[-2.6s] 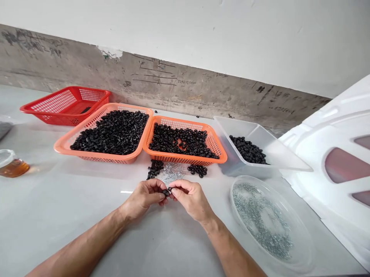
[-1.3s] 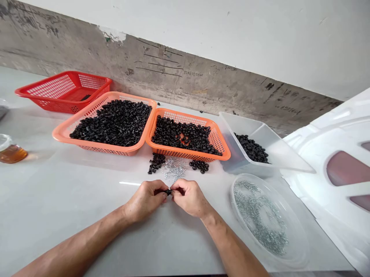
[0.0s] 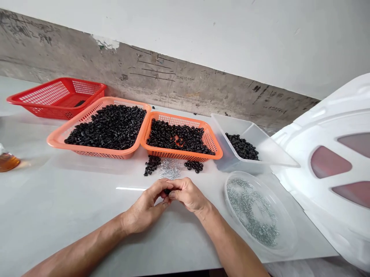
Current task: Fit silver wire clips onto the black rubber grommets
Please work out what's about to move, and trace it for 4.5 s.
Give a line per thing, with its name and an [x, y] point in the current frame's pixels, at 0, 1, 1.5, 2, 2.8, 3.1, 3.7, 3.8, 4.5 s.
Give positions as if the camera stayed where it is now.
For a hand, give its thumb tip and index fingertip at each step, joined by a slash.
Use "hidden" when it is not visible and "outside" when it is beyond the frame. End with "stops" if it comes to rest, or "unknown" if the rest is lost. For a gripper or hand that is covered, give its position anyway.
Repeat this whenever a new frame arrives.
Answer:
left hand: [170, 201]/[177, 189] [144, 166]/[145, 161] [153, 171]/[154, 156] [157, 170]/[153, 153] [155, 173]/[158, 161] [158, 173]/[161, 161] [168, 177]/[166, 160] [168, 176]/[167, 161] [167, 171]/[166, 159]
right hand: [168, 197]/[163, 194] [203, 170]/[199, 170] [192, 179]/[188, 176] [190, 175]/[186, 172] [189, 176]/[183, 174] stops

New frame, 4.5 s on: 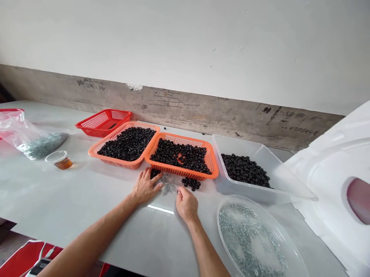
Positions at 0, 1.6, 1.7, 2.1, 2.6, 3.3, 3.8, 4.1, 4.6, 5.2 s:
handful of black grommets: hidden hidden hidden hidden hidden hidden [194, 159] [197, 152] [193, 188] [190, 186]
left hand: [161, 182]/[162, 172] [146, 174]/[149, 168] [146, 171]/[149, 165] [146, 172]/[149, 166] [147, 172]/[150, 166] [148, 171]/[150, 168] [147, 172]/[150, 169] stops

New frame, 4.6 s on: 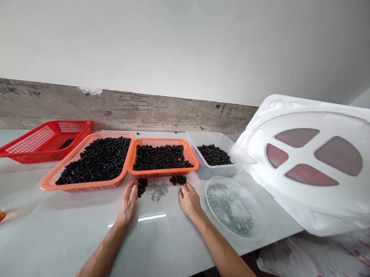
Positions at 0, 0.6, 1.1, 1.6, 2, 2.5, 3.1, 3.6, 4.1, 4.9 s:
handful of black grommets: hidden hidden hidden hidden hidden hidden [95, 163] [138, 187] [142, 184] [139, 185]
left hand: [136, 185]/[137, 182] [136, 186]/[137, 181] [135, 185]/[137, 181] [129, 187]/[132, 182] [111, 161]/[105, 155] unknown
right hand: [182, 193]/[180, 192] [178, 193]/[184, 178] [177, 183]/[183, 173] [178, 184]/[183, 174] [178, 184]/[183, 175] [178, 183]/[181, 176] [179, 184]/[181, 176] [179, 184]/[181, 176] [179, 184]/[181, 176] [160, 197]/[159, 201]

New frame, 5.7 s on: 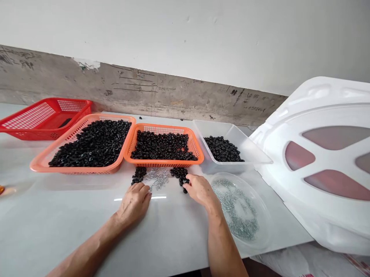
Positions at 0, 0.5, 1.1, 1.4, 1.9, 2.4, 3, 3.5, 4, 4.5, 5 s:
black rubber grommet: hidden [185, 183] [160, 192] [153, 196] [141, 185] [146, 188] [147, 189] [150, 192] stops
silver wire clip: hidden hidden hidden hidden hidden [158, 180] [157, 188] [153, 191] stops
left hand: [148, 192]/[149, 195] [150, 194]/[155, 195] [154, 198]/[159, 189] [154, 198]/[160, 198] [141, 180]/[142, 180] [148, 188]/[148, 185] [149, 189]/[151, 186] [153, 189]/[155, 192] [153, 188]/[152, 196] [152, 188]/[150, 195] [153, 189]/[148, 200]
right hand: [187, 184]/[188, 184] [185, 184]/[185, 185] [159, 193]/[158, 191] [155, 194]/[154, 194] [164, 185]/[160, 182] [163, 182]/[157, 183] [159, 186]/[156, 185] [154, 192]/[152, 192] [154, 189]/[158, 199] [153, 194]/[155, 202] [157, 193]/[155, 199]

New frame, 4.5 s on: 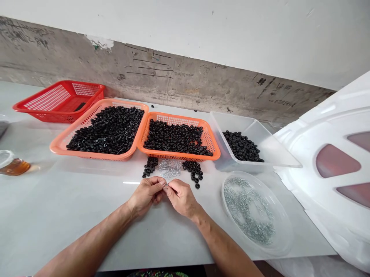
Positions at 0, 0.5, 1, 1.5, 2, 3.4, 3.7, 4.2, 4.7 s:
black rubber grommet: [164, 186] [166, 185] [166, 188] [165, 188] [166, 186] hidden hidden [158, 181] [164, 188]
left hand: [167, 182]/[164, 188] [168, 183]/[162, 193] [167, 182]/[163, 193] [166, 181]/[161, 193] [167, 182]/[161, 195] [157, 170]/[158, 176] [155, 176]/[157, 171] [161, 183]/[163, 178] [168, 193]/[165, 184]
right hand: [167, 187]/[169, 196] [171, 187]/[169, 192] [167, 188]/[166, 189] [168, 188]/[168, 191] [170, 183]/[171, 194] [171, 191]/[168, 195] [171, 183]/[166, 185] [173, 180]/[172, 180] [171, 185]/[170, 187]

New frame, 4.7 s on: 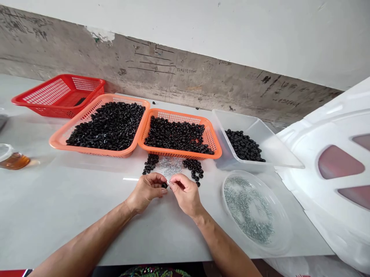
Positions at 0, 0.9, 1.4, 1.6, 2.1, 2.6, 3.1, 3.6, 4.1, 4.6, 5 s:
black rubber grommet: [164, 185] [167, 212] [165, 218] [165, 217] [162, 195] [164, 184] [165, 185] [164, 185] [167, 188] stops
black rubber grommet: hidden hidden hidden [152, 165] [175, 176] [170, 185] [168, 185] [167, 185] [169, 188] stops
left hand: [168, 191]/[166, 182] [164, 219]/[170, 214] [160, 223]/[169, 220] [161, 223]/[170, 220] [163, 199]/[166, 193] [166, 187]/[166, 182] [164, 189]/[167, 184] [162, 188]/[168, 185] [162, 191]/[170, 191] [163, 192]/[171, 192] [165, 191]/[172, 191]
right hand: [172, 183]/[171, 184] [170, 173]/[165, 173] [155, 167]/[153, 169] [155, 167]/[153, 169] [176, 175]/[176, 175] [173, 185]/[170, 184] [171, 186]/[170, 186] [172, 186]/[165, 189] [175, 188]/[169, 193] [173, 189]/[169, 191] [170, 189]/[169, 191]

